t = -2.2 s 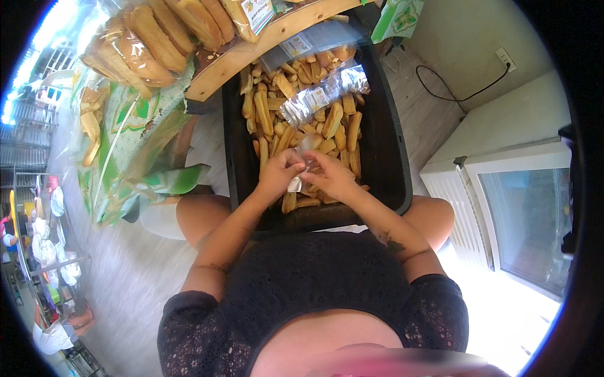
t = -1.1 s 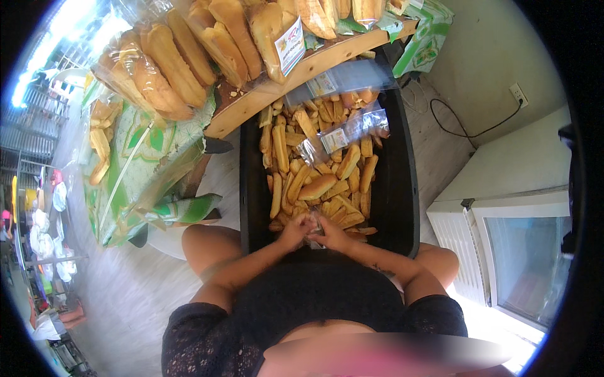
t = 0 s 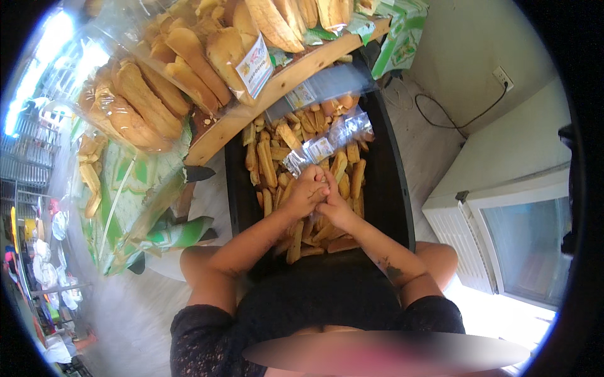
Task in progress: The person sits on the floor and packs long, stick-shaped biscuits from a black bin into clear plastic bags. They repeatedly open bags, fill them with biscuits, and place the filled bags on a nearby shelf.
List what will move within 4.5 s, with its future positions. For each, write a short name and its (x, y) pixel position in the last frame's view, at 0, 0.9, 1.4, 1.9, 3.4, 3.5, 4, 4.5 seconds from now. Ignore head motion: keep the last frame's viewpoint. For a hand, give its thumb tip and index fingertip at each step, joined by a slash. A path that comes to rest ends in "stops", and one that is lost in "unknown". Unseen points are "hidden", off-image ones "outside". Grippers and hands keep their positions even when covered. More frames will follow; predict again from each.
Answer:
clear plastic bag with label: (312, 205) (298, 207) (316, 190) (335, 210) (341, 212) (339, 210) (343, 220) (345, 227)
flat clear plastic bag with label: (327, 144) (327, 144) (327, 144) (327, 144) (300, 102) (300, 99) (302, 99) hidden
left hand: (329, 194)/(319, 194) (297, 190)/(297, 196) (283, 195)/(285, 191) (355, 231)/(379, 212) (290, 94)/(280, 86) (293, 88)/(279, 82) (293, 210)/(307, 182) (300, 210)/(303, 196)
right hand: (315, 205)/(324, 169) (304, 207)/(305, 191) (349, 186)/(353, 183) (307, 205)/(303, 190) (339, 213)/(306, 198) (334, 208)/(305, 190) (322, 201)/(313, 202) (313, 219)/(312, 221)

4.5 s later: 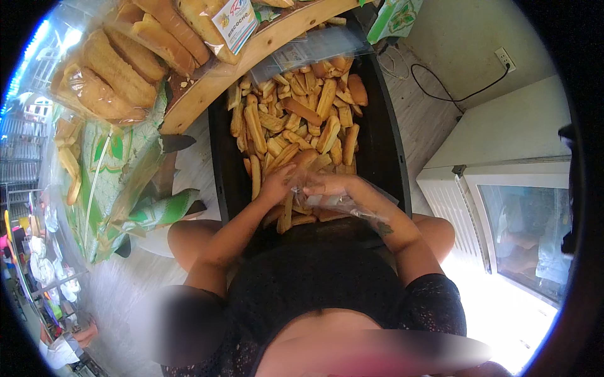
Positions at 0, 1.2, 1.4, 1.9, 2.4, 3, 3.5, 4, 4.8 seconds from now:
clear plastic bag with label: (338, 195) (330, 202) (332, 212) (338, 212) (329, 187) (290, 133) (271, 127) (269, 132) (283, 139)
left hand: (290, 177)/(293, 162) (289, 199)/(300, 180) (285, 203)/(307, 183) (287, 181)/(303, 166) (288, 175)/(285, 150) (248, 154)/(257, 143) (242, 156)/(262, 144) (240, 158)/(259, 146) (245, 159)/(264, 151)
right hand: (304, 186)/(304, 188) (291, 198)/(293, 199) (286, 197)/(285, 199) (285, 189)/(280, 186) (299, 193)/(292, 180) (325, 199)/(332, 186) (322, 167)/(310, 153) (316, 189)/(309, 174) (320, 219)/(314, 208)

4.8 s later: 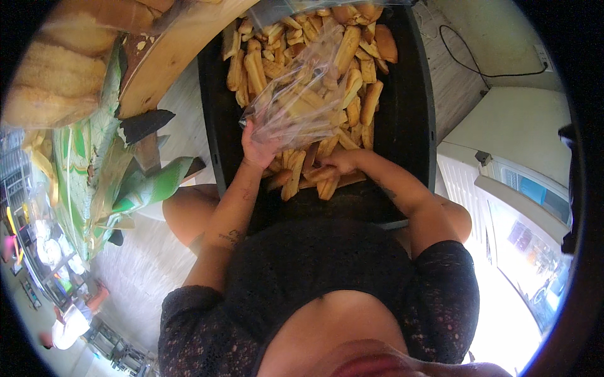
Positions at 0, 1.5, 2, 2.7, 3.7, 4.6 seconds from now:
clear plastic bag with label: (293, 94) (278, 123) (260, 120) (266, 115) (272, 113) (294, 110)
first handful of stick biscuits: hidden hidden hidden hidden (291, 119) (373, 121)
left hand: (247, 118)/(270, 106) (230, 139)/(263, 123) (222, 145)/(255, 131) (230, 140)/(259, 120) (229, 139)/(259, 119) (239, 128)/(246, 107)
right hand: (330, 182)/(324, 169) (336, 182)/(331, 166) (333, 185)/(327, 163) (306, 102)/(308, 79) (292, 128)/(291, 103) (374, 130)/(357, 108)

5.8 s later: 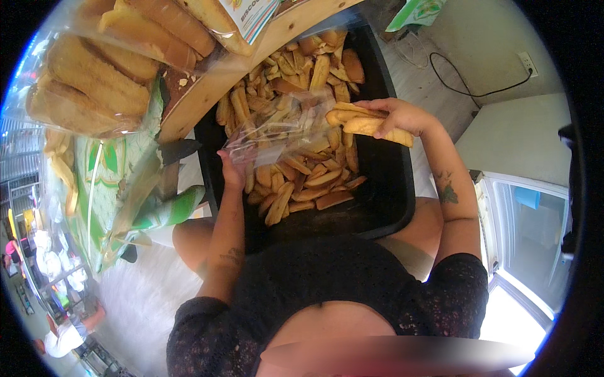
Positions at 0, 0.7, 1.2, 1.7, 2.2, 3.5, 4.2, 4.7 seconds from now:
clear plastic bag with label: (280, 130) (286, 127) (283, 123) (283, 124) (301, 138) (331, 152) (272, 122) (277, 127)
first handful of stick biscuits: (370, 123) (367, 105) (350, 127) (362, 108) (324, 141) (306, 153) (269, 146) (271, 151)
left hand: (217, 150)/(238, 134) (230, 145)/(236, 134) (237, 141)/(236, 129) (234, 141)/(236, 133) (250, 139)/(251, 129) (284, 152)/(285, 112) (229, 147)/(242, 132) (234, 147)/(247, 133)
right hand: (377, 139)/(355, 107) (383, 107)/(358, 97) (365, 131)/(337, 115) (380, 123)/(355, 90) (347, 148)/(330, 126) (325, 174)/(299, 143) (324, 175)/(323, 163) (312, 166)/(312, 156)

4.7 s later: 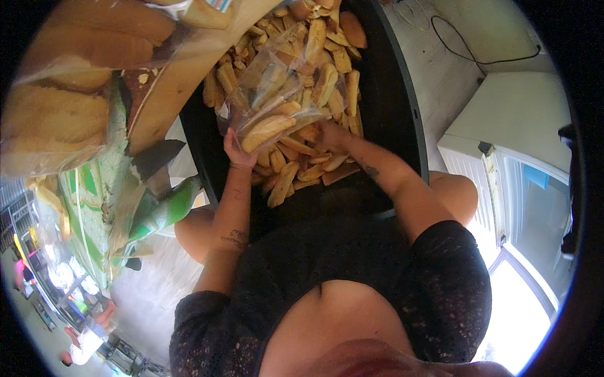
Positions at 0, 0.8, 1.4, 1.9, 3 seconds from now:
clear plastic bag with label: (272, 102) (303, 118) (304, 118) (301, 118) (317, 116)
first handful of stick biscuits: (268, 128) (284, 136) (284, 137) (284, 135) (291, 132)
second handful of stick biscuits: hidden hidden (322, 185) (315, 178) (314, 117)
left hand: (227, 129)/(239, 111) (238, 133)/(246, 111) (239, 131)/(248, 111) (240, 132)/(249, 112) (248, 133)/(253, 91)
right hand: (314, 139)/(313, 127) (346, 173)/(331, 158) (328, 199)/(319, 176) (322, 188)/(308, 169) (346, 132)/(321, 108)

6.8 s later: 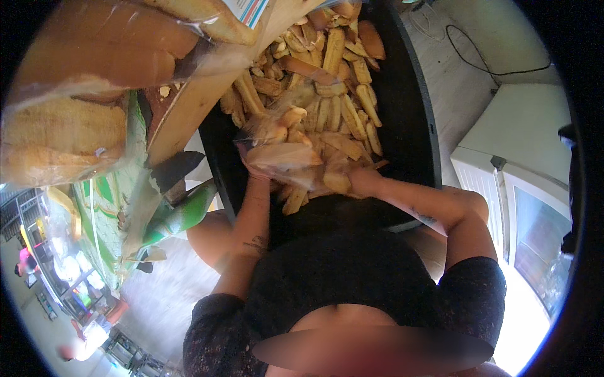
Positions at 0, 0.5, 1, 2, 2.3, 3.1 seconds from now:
clear plastic bag with label: hidden (299, 116) (334, 113) (305, 118) (283, 123) hidden
first handful of stick biscuits: hidden (296, 134) (313, 130) (305, 146) (285, 152) hidden
second handful of stick biscuits: hidden (281, 115) (303, 106) (297, 123) (282, 124) hidden
third handful of stick biscuits: (338, 179) (387, 108) (358, 122) (268, 126) (248, 124) hidden
right hand: (344, 191)/(338, 166) (398, 124)/(392, 89) (378, 139)/(367, 112) (367, 104)/(374, 113) (347, 125)/(350, 114) (353, 157)/(354, 141)

